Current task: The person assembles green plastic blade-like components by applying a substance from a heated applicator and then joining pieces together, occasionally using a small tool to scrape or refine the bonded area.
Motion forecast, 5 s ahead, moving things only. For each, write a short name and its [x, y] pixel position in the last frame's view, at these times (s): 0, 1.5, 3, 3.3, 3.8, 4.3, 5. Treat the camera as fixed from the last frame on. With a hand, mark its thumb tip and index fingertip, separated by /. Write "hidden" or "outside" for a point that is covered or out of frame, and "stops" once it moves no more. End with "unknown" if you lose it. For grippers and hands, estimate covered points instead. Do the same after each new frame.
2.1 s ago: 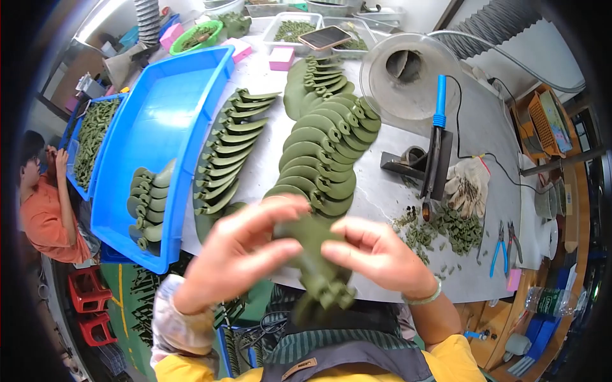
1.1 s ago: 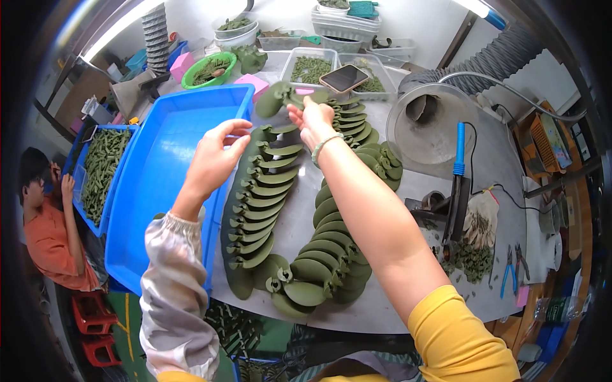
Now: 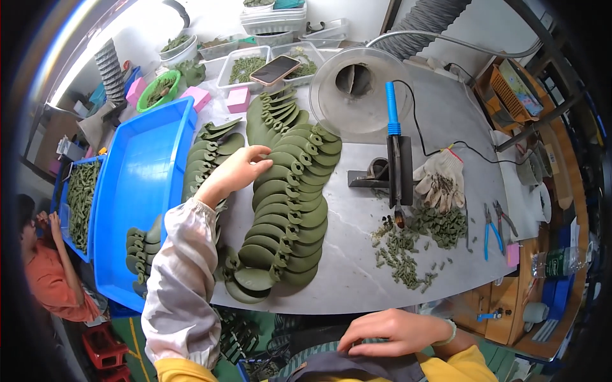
bunch of three green plastic propellers: [274, 120] [276, 121] [269, 121] [207, 133] [362, 269] [372, 267] [369, 274]
left hand: [269, 163]/[268, 154] [278, 150]/[253, 139] [247, 125]/[243, 111] [156, 149]/[161, 132] [308, 289]/[304, 262] [327, 288]/[322, 265] [325, 294]/[323, 270]
right hand: [358, 353]/[344, 348] [317, 302]/[314, 262] [344, 323]/[337, 306] [423, 277]/[422, 270] [439, 248]/[440, 242] stops

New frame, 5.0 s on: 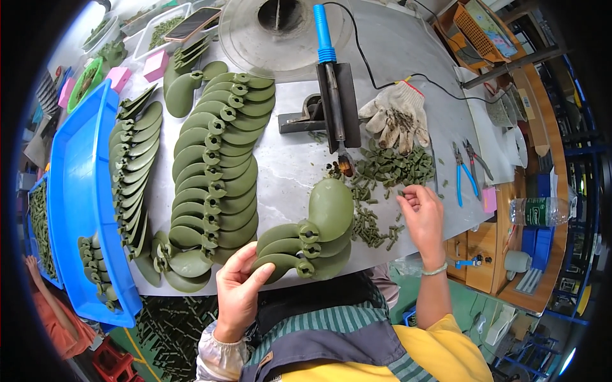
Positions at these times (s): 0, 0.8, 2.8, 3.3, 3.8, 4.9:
bunch of three green plastic propellers: [309, 245] [309, 242] hidden [313, 237] hidden [288, 242]
small green plastic insert: [401, 193] [374, 177] [347, 164] [335, 183] [323, 207] hidden
right hand: [401, 198]/[405, 193] [381, 186]/[382, 174] [357, 171]/[359, 161] [350, 189]/[348, 177] [334, 213]/[335, 200] [398, 191]/[395, 180]

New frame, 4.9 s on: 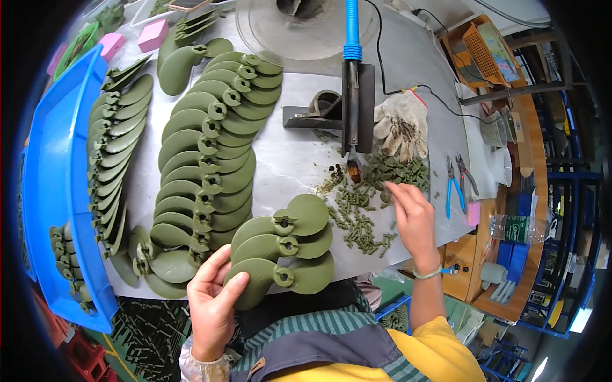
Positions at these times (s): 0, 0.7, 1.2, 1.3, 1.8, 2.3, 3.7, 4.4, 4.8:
bunch of three green plastic propellers: [285, 246] [279, 243] [284, 229] [283, 228] [284, 228] [289, 220] [291, 217] [263, 239] [258, 242]
small green plastic insert: hidden hidden [392, 195] [388, 197] [386, 197] [363, 177] hidden hidden hidden
left hand: [244, 277]/[233, 244] [238, 274]/[227, 242] [244, 265]/[234, 234] [244, 265]/[233, 233] [248, 266]/[232, 232] [251, 260]/[230, 225] [252, 257]/[233, 222] [225, 281]/[207, 246] [223, 286]/[204, 252]
right hand: [395, 200]/[392, 189] [392, 204]/[396, 198] [394, 202]/[396, 194] [393, 203]/[393, 194] [390, 204]/[390, 193] [371, 186]/[375, 173] [383, 182]/[387, 175] [429, 206]/[431, 204] [386, 196]/[383, 188]

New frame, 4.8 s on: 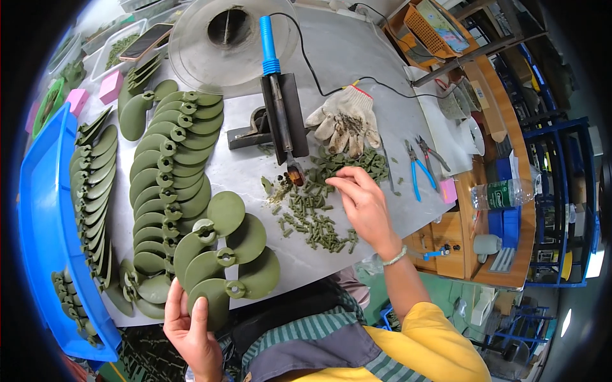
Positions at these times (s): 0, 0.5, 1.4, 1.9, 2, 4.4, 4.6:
bunch of three green plastic propellers: [226, 257] [231, 252] [238, 243] [237, 245] [238, 244] hidden hidden
small green plastic insert: hidden [340, 194] [341, 200] [336, 204] [333, 205] [299, 173] [300, 173]
left hand: [200, 300]/[181, 273] [207, 294]/[185, 268] [213, 285]/[193, 259] stops
right hand: [341, 192]/[337, 185] [345, 198]/[344, 191] [349, 203]/[345, 195] [345, 208]/[340, 199] [342, 208]/[339, 199] [309, 180]/[310, 171] [309, 180]/[311, 171]

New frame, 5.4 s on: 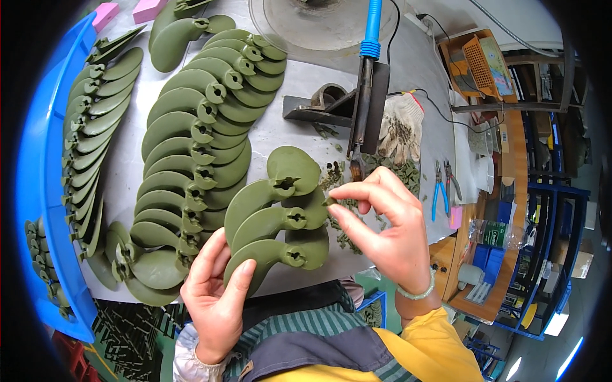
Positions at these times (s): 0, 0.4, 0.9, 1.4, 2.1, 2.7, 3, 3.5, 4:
bunch of three green plastic propellers: [286, 219] [285, 221] [285, 221] [275, 221] [276, 206] [283, 205] stops
small green plastic insert: [329, 201] [305, 210] hidden hidden hidden hidden hidden hidden hidden
small green plastic insert: hidden hidden hidden [362, 176] [383, 188] [360, 174] stops
left hand: [249, 267]/[223, 225] [252, 268]/[226, 227] [246, 270]/[219, 229] [234, 270]/[209, 231] [236, 258]/[212, 220] [239, 256]/[217, 218] [244, 256]/[218, 218] stops
right hand: [342, 210]/[341, 195] [321, 220]/[318, 203] [370, 202]/[372, 193] [370, 183]/[373, 176] [386, 196]/[389, 184] [367, 184]/[372, 174] stops

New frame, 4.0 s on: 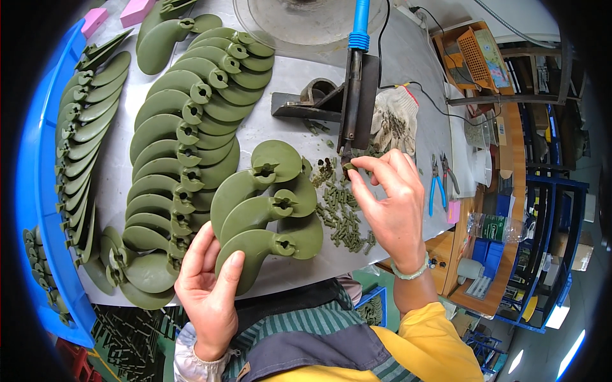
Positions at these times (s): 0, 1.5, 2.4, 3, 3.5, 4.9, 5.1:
bunch of three green plastic propellers: [275, 203] hidden [192, 330] [245, 291] [253, 293] [125, 92] [132, 90]
pair of green plastic propellers: [181, 27] [181, 27] [181, 27] [171, 25] [185, 21] hidden [49, 238]
small green plastic insert: [350, 166] [294, 237] hidden hidden hidden hidden hidden
right hand: [357, 177]/[362, 166] [314, 244]/[310, 224] [211, 288]/[196, 275] [290, 261]/[259, 243] [300, 267]/[270, 254] [146, 48]/[162, 49] [147, 54]/[167, 58]

